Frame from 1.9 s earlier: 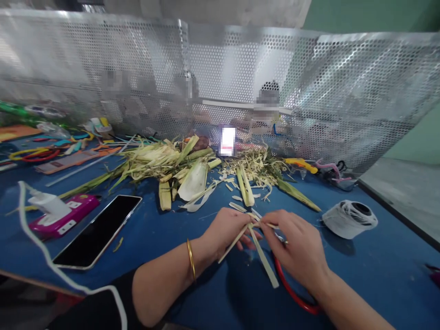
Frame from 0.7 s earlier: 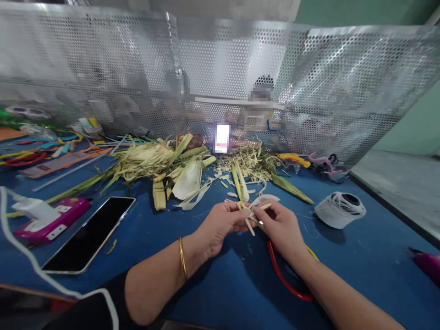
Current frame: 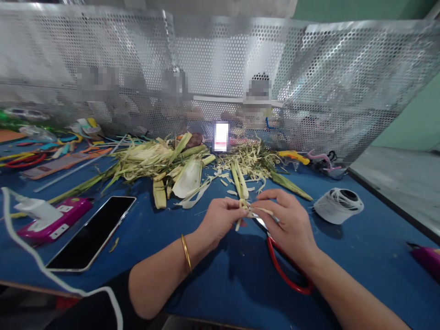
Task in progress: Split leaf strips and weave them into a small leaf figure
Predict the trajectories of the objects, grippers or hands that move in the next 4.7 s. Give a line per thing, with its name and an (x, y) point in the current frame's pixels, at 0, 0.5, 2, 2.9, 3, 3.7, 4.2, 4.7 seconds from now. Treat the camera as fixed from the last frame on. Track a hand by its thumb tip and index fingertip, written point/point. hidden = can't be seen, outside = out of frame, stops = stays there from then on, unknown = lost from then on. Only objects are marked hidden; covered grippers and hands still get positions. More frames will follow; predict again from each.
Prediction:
pale woven leaf strips: (245, 208) (251, 211) (247, 206) (251, 210) (251, 211) (249, 209) (250, 214) (253, 222)
left hand: (253, 212)/(253, 215) (258, 217)/(258, 221) (250, 207)/(248, 210) (248, 213)/(251, 215) (247, 214)/(251, 216) (249, 212)/(250, 214) (247, 219)/(253, 222) (248, 223)/(250, 230)
right hand: (257, 208)/(249, 211) (258, 203)/(262, 213) (251, 207)/(254, 216) (258, 215)/(261, 222) (258, 215)/(260, 222) (253, 207)/(254, 204) (253, 213)/(252, 216) (256, 217)/(256, 220)

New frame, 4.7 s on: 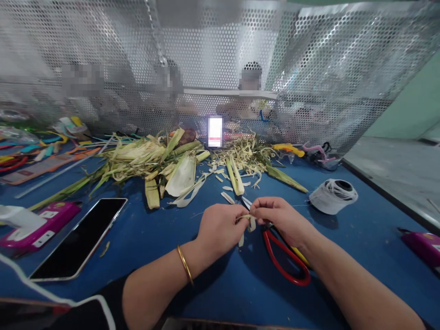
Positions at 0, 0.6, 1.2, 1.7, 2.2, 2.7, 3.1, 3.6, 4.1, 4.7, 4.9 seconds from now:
pale woven leaf strips: (250, 218) (249, 217) (246, 212) (243, 204) (247, 210) (254, 221) (256, 219) (245, 213) (244, 211) (240, 201) (239, 200)
left hand: (245, 219)/(246, 227) (244, 217)/(244, 224) (243, 219)/(250, 223) (246, 207)/(245, 212) (247, 214)/(249, 219) (256, 226)/(253, 235) (267, 227)/(254, 236) (257, 216)/(251, 228) (248, 213)/(248, 222) (253, 206)/(245, 209) (250, 203)/(244, 206)
right hand: (252, 213)/(252, 216) (245, 207)/(251, 211) (253, 211)/(246, 206) (249, 207)/(253, 209) (250, 208)/(248, 201) (249, 202)/(254, 209) (249, 199)/(255, 208) (250, 201)/(252, 211) (256, 199)/(254, 205) (242, 216)/(240, 222) (239, 230)/(235, 237)

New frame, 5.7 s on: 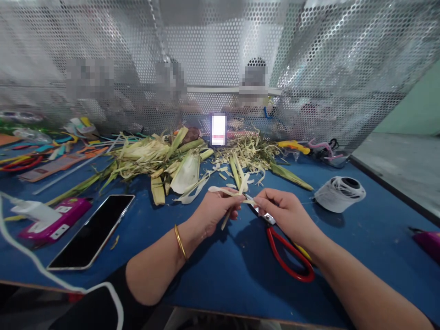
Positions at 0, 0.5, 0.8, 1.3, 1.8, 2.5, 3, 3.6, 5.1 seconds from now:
pale woven leaf strips: (242, 198) (249, 207) (251, 208) (252, 221) (257, 227) (252, 217) (241, 192) (240, 197) (247, 202)
left hand: (249, 197)/(242, 200) (256, 205)/(255, 216) (257, 213)/(250, 220) (263, 221)/(261, 232) (268, 231)/(255, 242) (258, 211)/(255, 221) (254, 198)/(249, 199) (251, 199)/(244, 198) (257, 201)/(252, 210)
right hand: (253, 199)/(259, 213) (252, 195)/(257, 207) (258, 191)/(261, 201) (247, 205)/(250, 212) (250, 202)/(257, 211) (257, 201)/(264, 212) (252, 218)/(236, 209) (249, 226)/(237, 228) (252, 193)/(251, 202)

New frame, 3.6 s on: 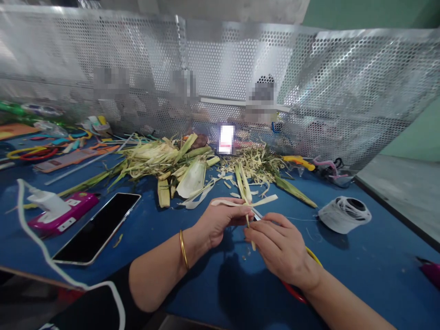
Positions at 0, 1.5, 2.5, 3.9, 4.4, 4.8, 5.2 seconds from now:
pale woven leaf strips: (247, 207) (253, 213) (250, 210) (245, 209) (246, 201) (247, 203) (260, 208)
left hand: (258, 210)/(250, 209) (264, 213)/(258, 222) (259, 209)/(253, 218) (255, 201)/(257, 210) (255, 203)/(248, 202) (255, 205)/(254, 203) (241, 209)/(246, 200)
right hand: (255, 237)/(243, 238) (259, 204)/(257, 213) (258, 209)/(261, 221) (268, 204)/(265, 213) (254, 212)/(254, 220) (257, 207)/(257, 212) (269, 199)/(268, 204)

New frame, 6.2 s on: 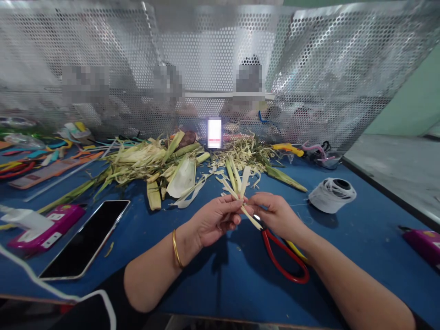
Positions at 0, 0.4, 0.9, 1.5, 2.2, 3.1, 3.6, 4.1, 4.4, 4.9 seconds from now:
pale woven leaf strips: (241, 202) (239, 200) (240, 204) (240, 216) (240, 204) (232, 199) (245, 206) (239, 200) (236, 203) (237, 199)
left hand: (245, 202)/(245, 202) (244, 199)/(244, 204) (246, 204)/(246, 211) (243, 206)/(249, 222) unknown
right hand: (244, 207)/(247, 218) (248, 201)/(243, 205) (249, 204)/(250, 210) (250, 206)/(247, 210) (235, 224)/(229, 224) (246, 212)/(235, 205) (252, 200)/(255, 209) (259, 193)/(256, 192) (252, 201)/(250, 206) (239, 208)/(243, 218)

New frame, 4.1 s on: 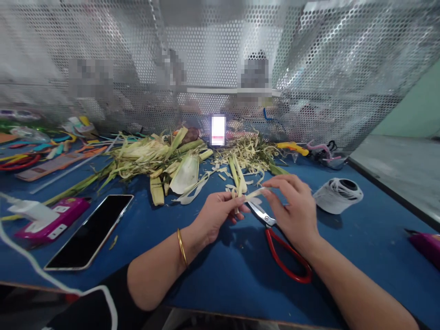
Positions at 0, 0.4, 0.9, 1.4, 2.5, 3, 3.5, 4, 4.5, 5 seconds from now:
pale woven leaf strips: (242, 198) (239, 201) (240, 196) (244, 198) (249, 207) (257, 216) (247, 205) (244, 202) (241, 198) (240, 197)
left hand: (250, 199)/(248, 209) (248, 199)/(247, 206) (243, 195)/(243, 197) (255, 199)/(253, 206) (250, 213)/(255, 214) (262, 225)/(258, 237) (257, 212)/(251, 221) (253, 211)/(249, 217) (253, 206)/(251, 210) (246, 194)/(248, 204)
right hand: (263, 191)/(260, 190) (256, 199)/(253, 204) (242, 206)/(245, 215) (250, 197)/(246, 201) (253, 202)/(252, 197) (258, 193)/(261, 202) (252, 201)/(256, 213) (258, 198)/(253, 199) (246, 213)/(241, 217) (251, 206)/(245, 202)

